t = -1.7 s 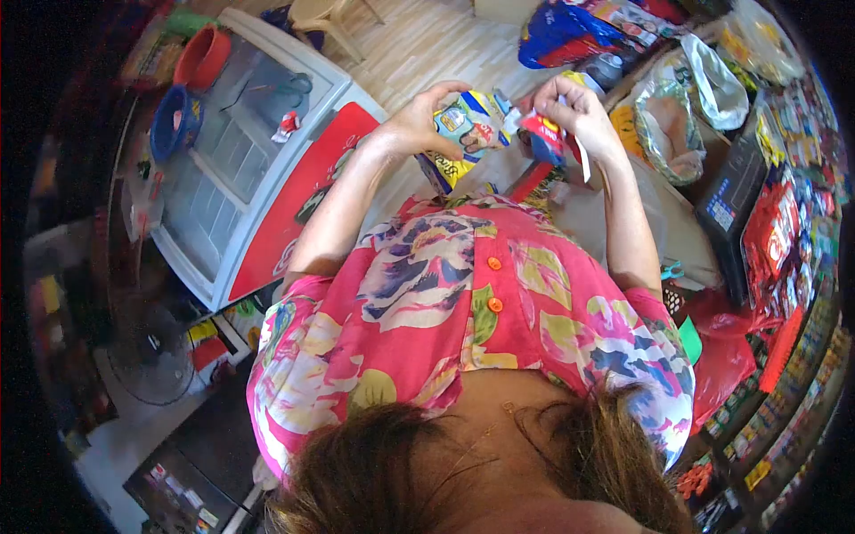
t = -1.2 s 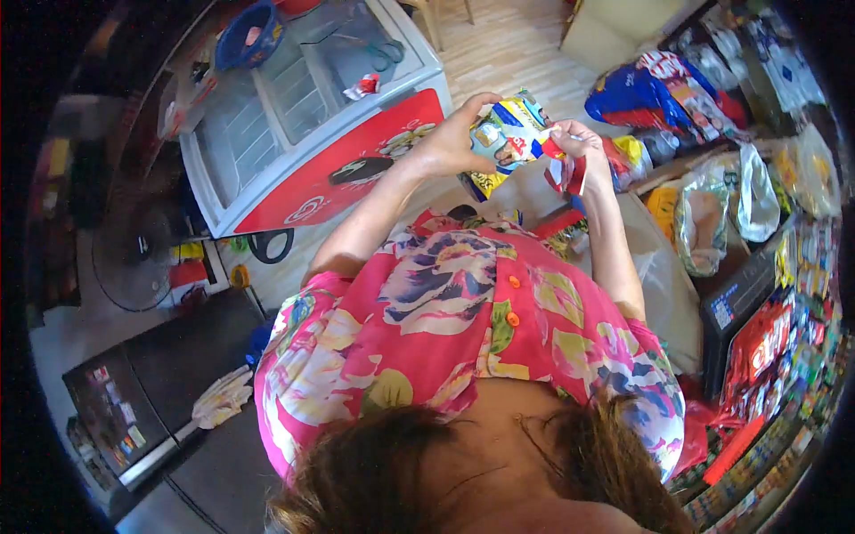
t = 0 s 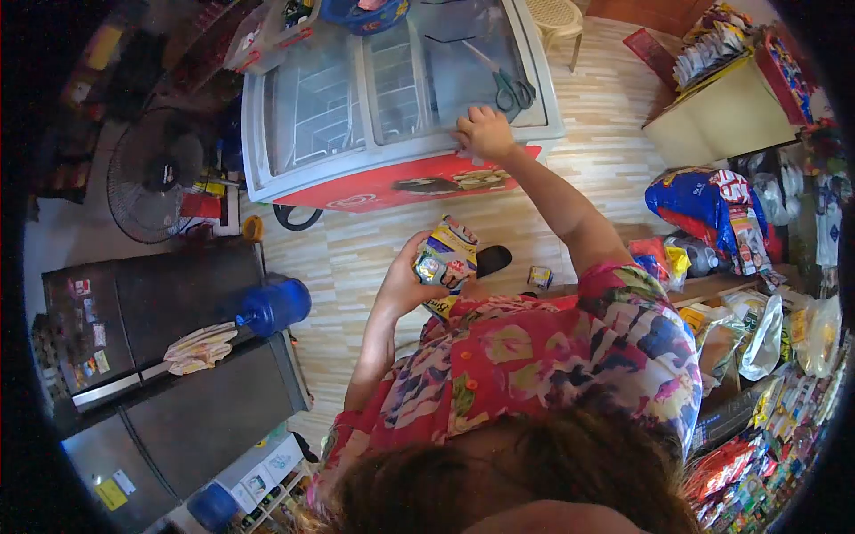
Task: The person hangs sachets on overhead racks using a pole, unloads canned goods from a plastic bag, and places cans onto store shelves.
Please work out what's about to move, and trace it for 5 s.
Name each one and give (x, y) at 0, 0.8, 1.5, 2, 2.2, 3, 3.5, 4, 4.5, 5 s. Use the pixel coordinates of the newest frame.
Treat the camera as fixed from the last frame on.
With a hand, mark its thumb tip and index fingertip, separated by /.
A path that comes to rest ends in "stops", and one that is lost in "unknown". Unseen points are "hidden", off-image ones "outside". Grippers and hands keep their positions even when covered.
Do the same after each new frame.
long strip of yellow Birch Tree sachets: (448, 260) (517, 227) (575, 260) (552, 258) (540, 254) (538, 260) (454, 253) (377, 217) (391, 234) (387, 229)
short strip of yellow Birch Tree sachets: (540, 276) (540, 276) (540, 276) (540, 276) (533, 285) (593, 255) (473, 105) (394, 98) (394, 105) (394, 105)
red and white wrapper scrap: (498, 141) (541, 176) (628, 288) hidden hidden hidden (483, 129) (433, 96) (395, 75) (368, 61)
left hand: (448, 292)/(436, 233) (528, 185)/(529, 181) (594, 238)/(590, 223) (548, 247)/(553, 238) (533, 248)/(538, 237) (540, 245)/(541, 244) (448, 231)/(453, 222) (369, 199)/(373, 191) (378, 221)/(377, 209) (371, 221)/(369, 210)
right hand: (454, 135)/(464, 124) (519, 180)/(531, 165) (638, 265)/(639, 257) (540, 284)/(542, 288) (532, 286)/(540, 292) (597, 269)/(595, 265) (477, 103)/(477, 104) (412, 69)/(420, 60) (378, 66)/(384, 61) (362, 58)/(366, 48)

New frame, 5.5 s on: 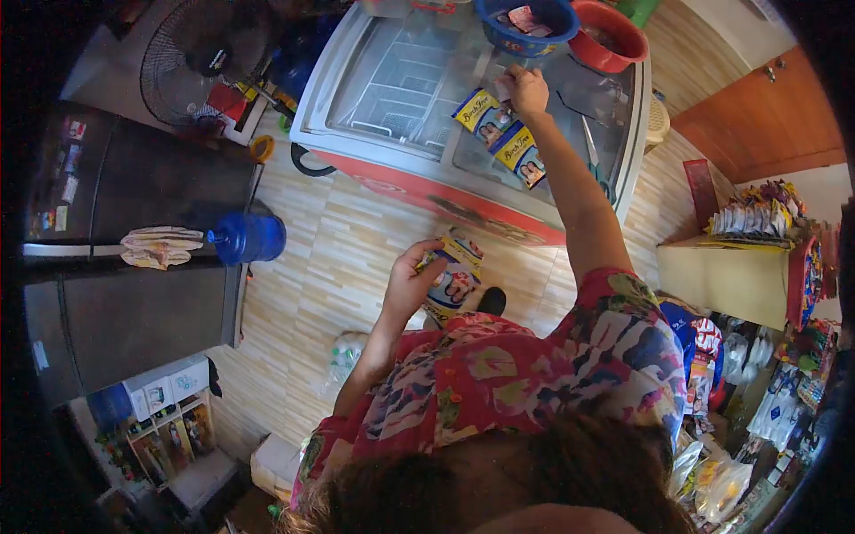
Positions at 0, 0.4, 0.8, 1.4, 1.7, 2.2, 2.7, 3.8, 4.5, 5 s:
long strip of yellow Birch Tree sachets: (453, 274) (460, 270) (465, 267) (665, 252) (730, 322) (656, 389) (609, 421) (563, 370) (558, 325) (574, 274)
teal pole with forked tip: hidden hidden hidden hidden hidden hidden (525, 532) (525, 532) (511, 509) (494, 514)
left hand: (443, 263)/(444, 247) (451, 259)/(452, 244) (451, 244)/(456, 228) (560, 269)/(575, 233) (564, 257)/(567, 240) (553, 290)/(581, 277) (620, 417)/(629, 417) (586, 361)/(587, 363) (560, 311)/(564, 302) (588, 256)/(598, 248)
right hand: (502, 78)/(508, 78) (508, 70)/(512, 73) (518, 95)/(519, 91) (728, 293)/(744, 247) (779, 371)/(786, 311) (682, 422)/(703, 380) (665, 423)/(675, 417) (581, 478)/(581, 475) (522, 504)/(522, 510) (512, 507)/(506, 511)

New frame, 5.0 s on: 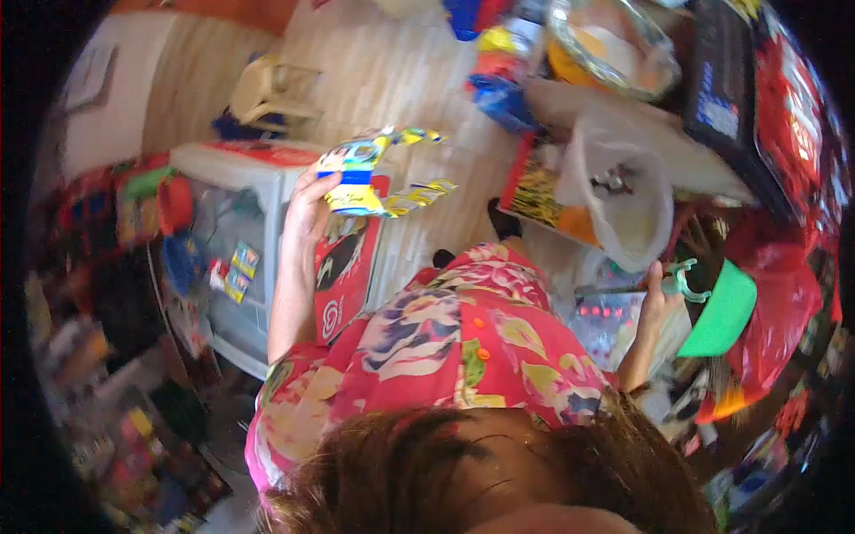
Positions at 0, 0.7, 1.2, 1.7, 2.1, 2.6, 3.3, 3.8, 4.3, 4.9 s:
long strip of yellow Birch Tree sachets: (361, 180) (314, 199) (297, 317) (309, 411) (278, 415) (242, 486) outside outside hidden hidden
teal pole with forked tip: (655, 286) (442, 176) (393, 259) (365, 380) (361, 405) (358, 427) (260, 493) (234, 530) outside hidden
left hand: (336, 174)/(341, 153) (321, 251)/(294, 233) (288, 353)/(263, 345) (318, 433)/(284, 419) (366, 409)/(334, 400) (286, 462)/(278, 460) outside outside outside (289, 516)/(271, 512)
right hand: (654, 263)/(658, 269) (398, 167)/(381, 152) (338, 288)/(311, 282) (317, 408)/(289, 408) (260, 477)/(262, 480) (270, 438)/(276, 441) (345, 409)/(341, 403) (287, 456)/(283, 452) outside unknown

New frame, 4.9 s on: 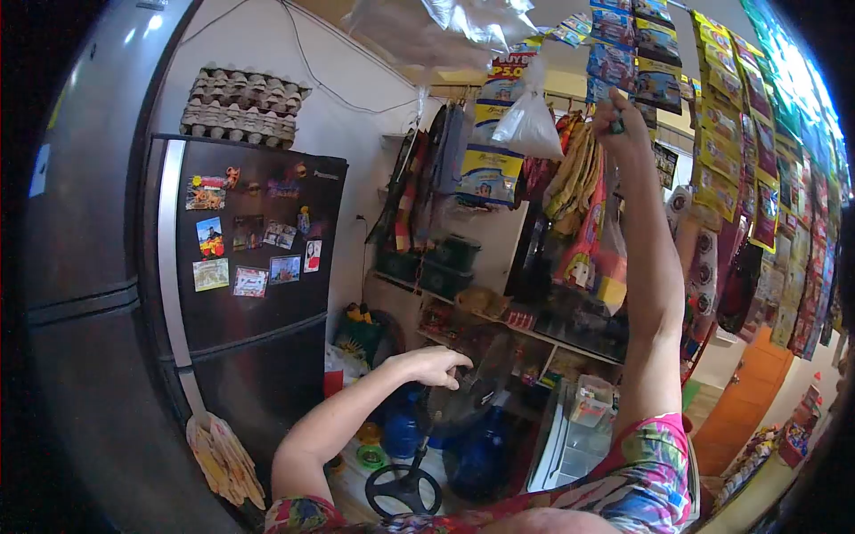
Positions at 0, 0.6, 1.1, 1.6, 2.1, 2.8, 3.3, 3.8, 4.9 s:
long strip of yellow Birch Tree sachets: (568, 32) (558, 67) stops
short strip of yellow Birch Tree sachets: (654, 487) (654, 487) (654, 487) (654, 487) (654, 487) (654, 487) (653, 490) (653, 486) (610, 436)
teal pole with forked tip: (616, 117) (599, 146) (583, 207) (572, 246) (554, 324) (621, 449) outside (678, 526) (601, 515)
left hand: (454, 387)/(470, 364) (450, 410)/(467, 391) (456, 427)/(471, 412) (461, 448)/(475, 434) (531, 382)/(527, 353) (624, 501)/(627, 495) (646, 488)/(637, 479) (657, 466)/(655, 464) (615, 387)/(607, 395)
right hand: (615, 85)/(610, 100) (597, 192)/(597, 199) (563, 300)/(568, 289) (542, 369)/(553, 355) (510, 445)/(520, 436) outside/(596, 531) outside outside outside

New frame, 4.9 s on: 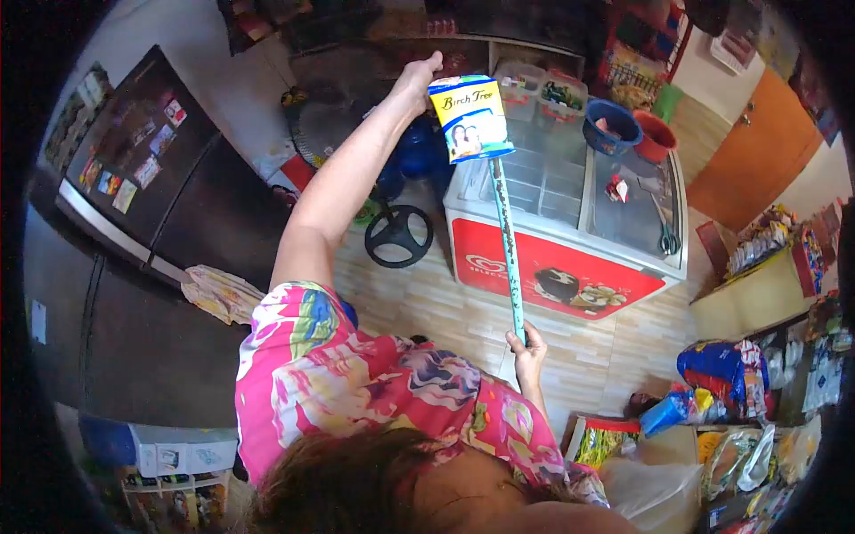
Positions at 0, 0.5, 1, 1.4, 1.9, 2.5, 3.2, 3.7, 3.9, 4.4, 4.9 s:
short strip of yellow Birch Tree sachets: (470, 117) (353, 63) (261, 48) (216, 11) hidden hidden hidden hidden hidden hidden hidden
teal pole with forked tip: (506, 234) (420, 185) (343, 155) (276, 137) (259, 74) outside outside outside (267, 8) (409, 133) (554, 210)
left hand: (440, 53)/(444, 66) (353, 52)/(344, 41) (262, 47)/(252, 43) (220, 11)/(224, 4) outside (264, 59)/(276, 20) (259, 157)/(275, 137) (276, 154)/(294, 135) (284, 118)/(297, 100) (394, 184)/(417, 162) (565, 218)/(566, 216)
right hand: (508, 335)/(517, 321) (445, 291)/(455, 277) (381, 258)/(391, 242) (310, 231)/(328, 204) (377, 266)/(385, 265) (262, 58)/(277, 53) outside (279, 64)/(293, 50) (302, 121)/(316, 113) (423, 317)/(433, 321) (544, 361)/(562, 355)

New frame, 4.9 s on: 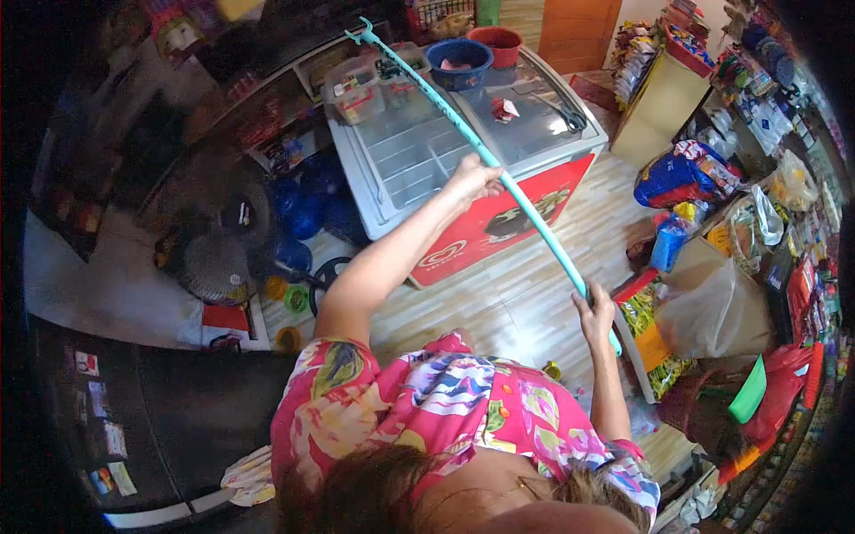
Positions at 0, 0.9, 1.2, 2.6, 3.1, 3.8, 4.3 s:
red and white wrapper scrap: (504, 109) (504, 109) (504, 109) (580, 170) (594, 195) (664, 249) (569, 279)
teal pole with forked tip: (497, 171) (507, 55) (511, 52) (551, 66) (551, 66) hidden hidden
left hand: (502, 169)/(500, 167) (485, 70)/(479, 49) (483, 74)/(478, 51) (601, 159)/(604, 166) (612, 186)/(614, 187) (680, 207)/(692, 214) (634, 200)/(646, 204)
right hand: (576, 296)/(586, 280) (549, 88)/(545, 76) (547, 81)/(543, 68) (577, 166)/(591, 161) (623, 181)/(625, 191) (686, 235)/(684, 238) (599, 268)/(590, 271)

